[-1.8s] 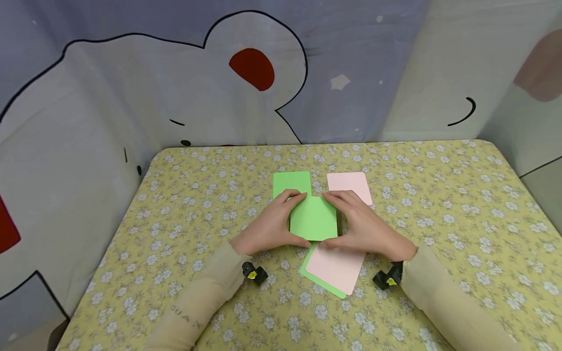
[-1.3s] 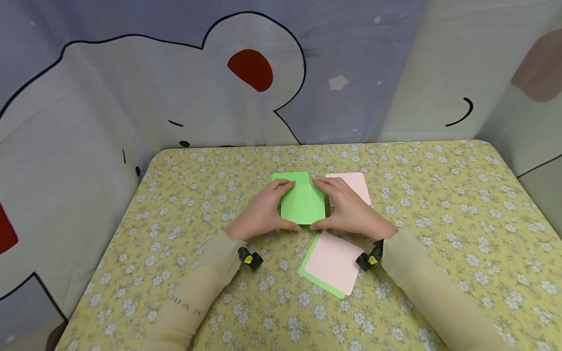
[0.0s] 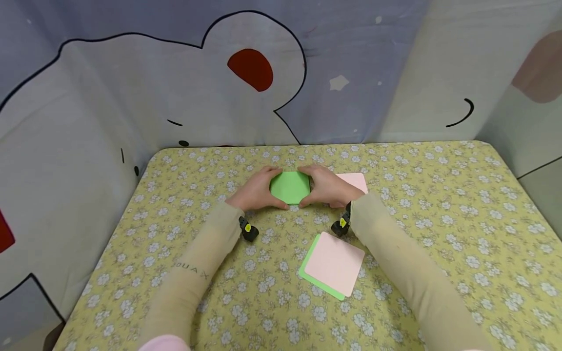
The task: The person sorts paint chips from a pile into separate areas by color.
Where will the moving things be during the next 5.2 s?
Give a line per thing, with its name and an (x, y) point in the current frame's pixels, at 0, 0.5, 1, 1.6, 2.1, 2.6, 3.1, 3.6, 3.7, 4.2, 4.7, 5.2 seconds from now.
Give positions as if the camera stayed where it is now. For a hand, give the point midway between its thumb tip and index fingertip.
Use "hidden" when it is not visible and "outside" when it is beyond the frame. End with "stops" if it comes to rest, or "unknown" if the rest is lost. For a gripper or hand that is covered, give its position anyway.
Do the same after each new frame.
left hand: (284, 187) (283, 188) (282, 188) (282, 186) (288, 193) (300, 208) (309, 218) (315, 225) (317, 228) (322, 241) (326, 251) (328, 255)
right hand: (294, 186) (294, 186) (295, 186) (299, 182) (311, 186) (326, 197) (335, 207) (342, 216) (342, 218) (342, 229) (341, 242) (339, 249)

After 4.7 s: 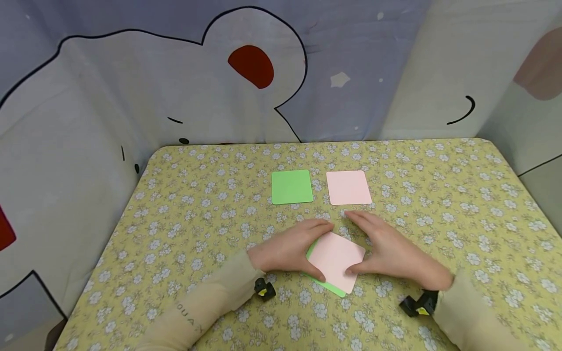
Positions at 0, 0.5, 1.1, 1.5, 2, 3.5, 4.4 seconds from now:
pink square paint chip: (335, 260) (335, 260) (334, 260) (334, 257) (333, 255) (340, 223) (350, 191)
left hand: (327, 249) (328, 252) (328, 253) (327, 254) (326, 252) (330, 222) (337, 192)
right hand: (341, 239) (340, 247) (336, 254) (332, 256) (336, 255) (346, 225) (355, 193)

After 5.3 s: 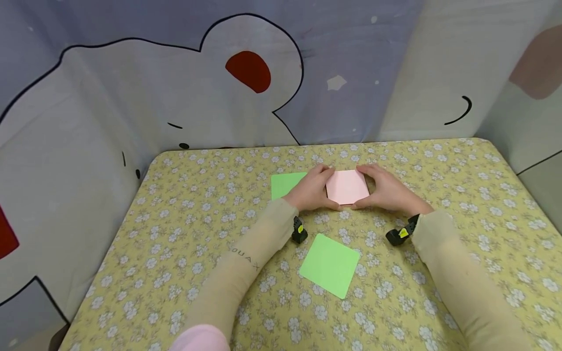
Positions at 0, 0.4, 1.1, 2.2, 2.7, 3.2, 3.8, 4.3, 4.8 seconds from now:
left hand: (336, 188) (336, 188) (336, 187) (326, 194) (327, 208) (324, 225) (320, 240) (320, 252) (321, 256)
right hand: (350, 186) (349, 186) (349, 186) (352, 190) (351, 199) (346, 212) (340, 232) (336, 247) (333, 252)

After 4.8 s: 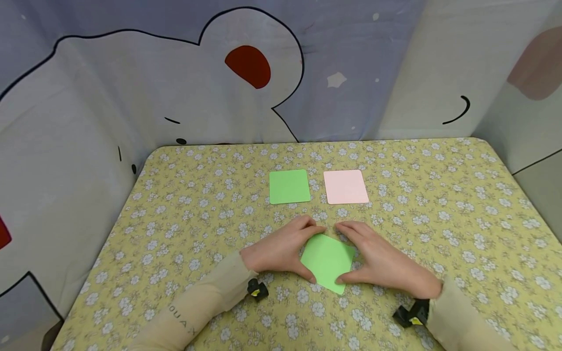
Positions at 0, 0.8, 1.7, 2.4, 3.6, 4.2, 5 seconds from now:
green square paint chip: (328, 261) (325, 258) (324, 251) (315, 238) (301, 207) (293, 183) (287, 182)
left hand: (319, 253) (315, 253) (315, 247) (306, 235) (292, 205) (284, 183) (281, 183)
right hand: (331, 250) (327, 255) (327, 249) (321, 238) (308, 206) (303, 182) (294, 180)

